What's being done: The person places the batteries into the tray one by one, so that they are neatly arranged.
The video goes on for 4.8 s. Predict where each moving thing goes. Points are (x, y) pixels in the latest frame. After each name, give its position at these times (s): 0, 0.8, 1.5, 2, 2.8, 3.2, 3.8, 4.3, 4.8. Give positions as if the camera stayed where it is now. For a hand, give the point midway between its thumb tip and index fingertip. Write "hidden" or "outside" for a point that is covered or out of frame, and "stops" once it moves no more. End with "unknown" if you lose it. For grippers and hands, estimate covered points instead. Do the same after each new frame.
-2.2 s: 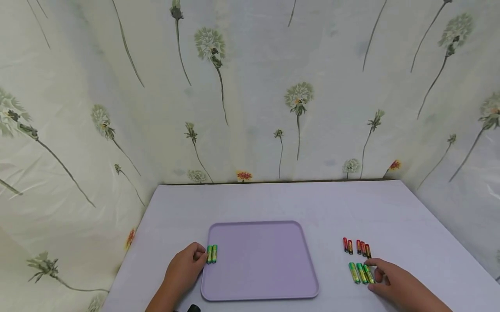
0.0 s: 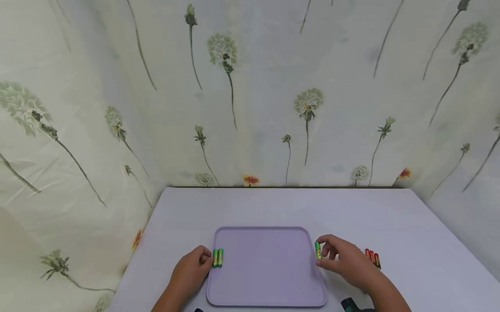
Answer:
green battery: (318, 250) (298, 245) (280, 244) (268, 246) (251, 253) (243, 255) (232, 257) (225, 257) (224, 257)
right hand: (322, 249) (303, 244) (286, 243) (276, 246) (260, 253) (252, 255) (240, 256) (234, 256) (232, 257)

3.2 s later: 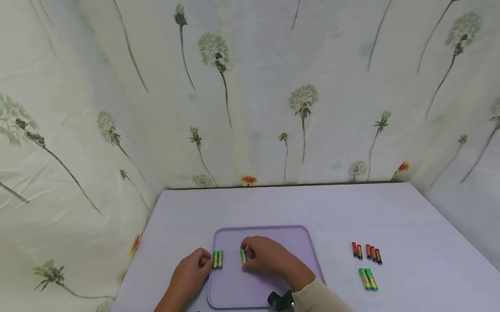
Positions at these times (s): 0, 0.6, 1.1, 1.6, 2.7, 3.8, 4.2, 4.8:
green battery: (243, 256) (232, 258) (225, 258) (224, 258) (227, 258) stops
right hand: (252, 255) (240, 257) (234, 257) (232, 258) (234, 255) (255, 253) (272, 245) (305, 240)

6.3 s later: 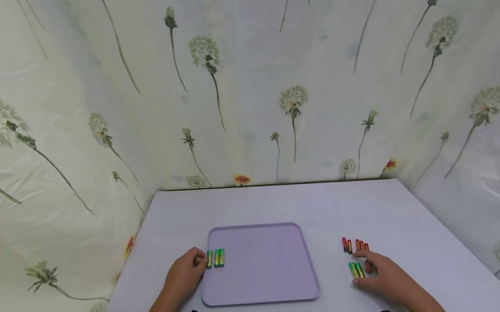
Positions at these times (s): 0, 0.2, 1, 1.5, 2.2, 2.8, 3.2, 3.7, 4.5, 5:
green battery: (360, 270) (360, 270) (360, 272) (360, 271) (361, 264) (345, 251) (327, 241) (307, 239) (283, 239) (269, 239)
right hand: (357, 265) (358, 268) (359, 271) (359, 271) (359, 262) (343, 249) (328, 241) (310, 239) (287, 239) (273, 240)

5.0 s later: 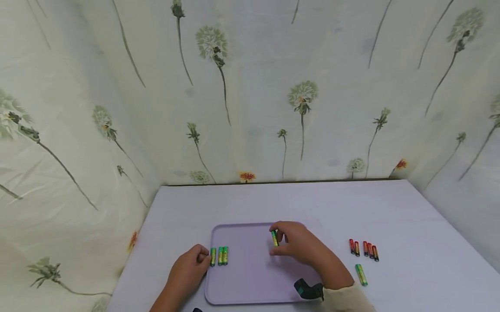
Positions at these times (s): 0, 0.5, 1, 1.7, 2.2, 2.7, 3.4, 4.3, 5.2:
green battery: (274, 238) (258, 242) (242, 245) (231, 250) (229, 252) stops
right hand: (279, 239) (264, 244) (248, 246) (237, 250) (235, 253) (234, 254) (233, 253) (237, 249) (262, 239)

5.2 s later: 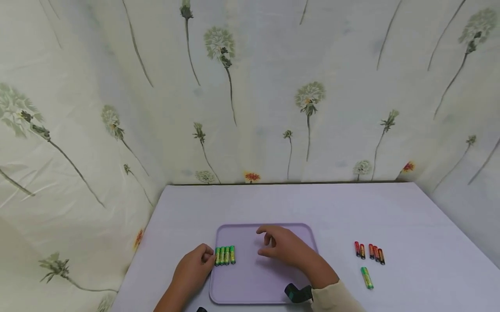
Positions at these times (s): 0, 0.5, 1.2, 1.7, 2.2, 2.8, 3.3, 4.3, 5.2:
right hand: (267, 239) (289, 237) (322, 241) (337, 248) (355, 257) (361, 265) (364, 271) stops

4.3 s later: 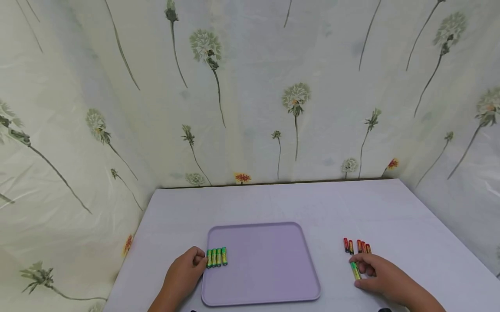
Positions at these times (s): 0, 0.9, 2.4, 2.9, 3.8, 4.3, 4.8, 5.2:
green battery: (355, 271) (354, 269) (333, 253) (318, 246) (289, 245) (280, 247) (271, 247) (265, 248)
right hand: (357, 269) (356, 268) (336, 252) (320, 245) (294, 243) (286, 244) (277, 246) (271, 247)

